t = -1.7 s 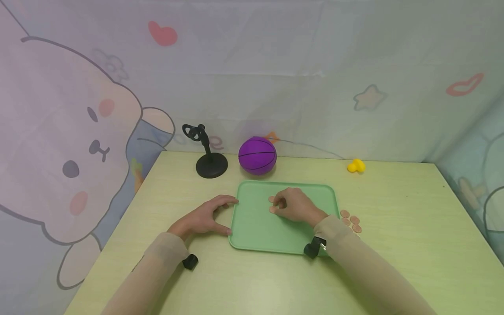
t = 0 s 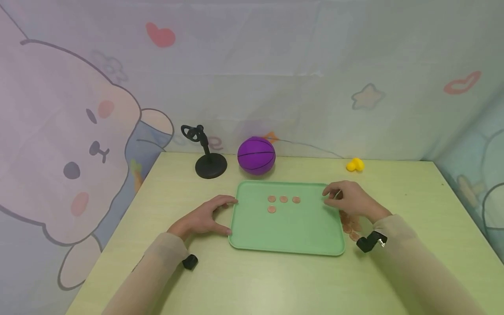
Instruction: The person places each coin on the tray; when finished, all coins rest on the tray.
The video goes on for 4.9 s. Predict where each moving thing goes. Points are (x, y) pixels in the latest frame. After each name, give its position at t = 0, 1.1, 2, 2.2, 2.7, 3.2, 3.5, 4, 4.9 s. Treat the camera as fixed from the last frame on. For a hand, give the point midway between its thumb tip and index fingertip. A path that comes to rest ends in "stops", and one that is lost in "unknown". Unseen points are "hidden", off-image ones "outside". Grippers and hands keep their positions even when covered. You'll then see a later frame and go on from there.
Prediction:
right hand: (318, 197) (344, 214) (345, 214) (345, 214) stops

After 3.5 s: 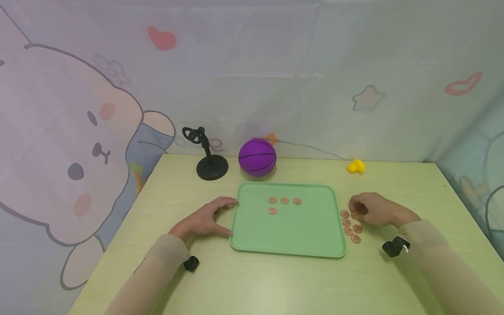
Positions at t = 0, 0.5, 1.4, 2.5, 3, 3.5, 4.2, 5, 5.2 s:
copper coin: (355, 216) (355, 215) (355, 214) (352, 210) (331, 205) (302, 208) (288, 212) stops
right hand: (346, 211) (345, 212) (346, 211) (341, 208) (322, 203) (296, 205) (283, 209) stops

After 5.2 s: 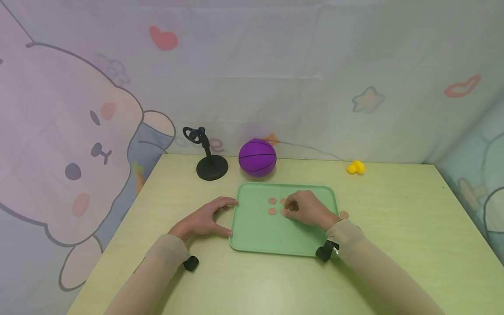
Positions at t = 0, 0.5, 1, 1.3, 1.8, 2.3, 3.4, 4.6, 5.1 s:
right hand: (281, 209) (282, 209) (295, 204) (310, 200) (334, 201) (336, 210) stops

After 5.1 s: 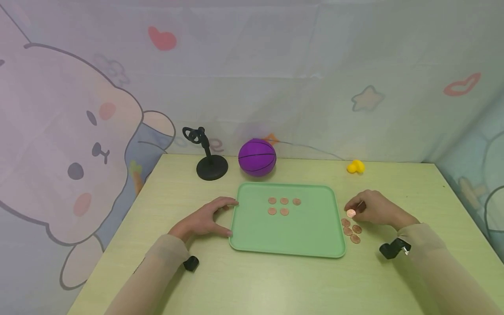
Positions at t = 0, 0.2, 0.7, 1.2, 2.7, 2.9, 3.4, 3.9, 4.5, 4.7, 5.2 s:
copper coin: (350, 213) (351, 213) (350, 210) (337, 205) (298, 212) stops
right hand: (340, 211) (340, 211) (340, 209) (327, 204) (292, 208) (292, 208) (292, 208) (302, 204) (328, 200) (334, 205) (336, 217)

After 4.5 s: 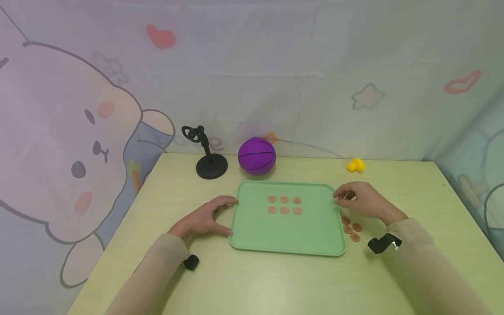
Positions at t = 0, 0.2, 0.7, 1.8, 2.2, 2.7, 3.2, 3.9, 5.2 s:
right hand: (328, 198) (334, 204) (336, 216) (337, 214) (337, 214) (338, 213) (337, 209) stops

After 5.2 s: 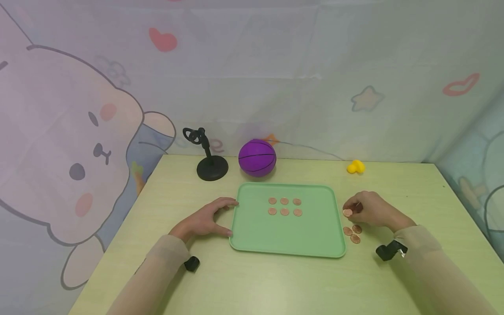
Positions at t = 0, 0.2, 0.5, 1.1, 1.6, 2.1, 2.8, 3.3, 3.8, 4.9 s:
copper coin: (347, 213) (346, 208) (339, 207) (310, 212) (289, 217) (278, 222) (273, 223) stops
right hand: (338, 210) (336, 207) (330, 206) (304, 210) (284, 215) (277, 219) (270, 220) (277, 215) (307, 209) (350, 226)

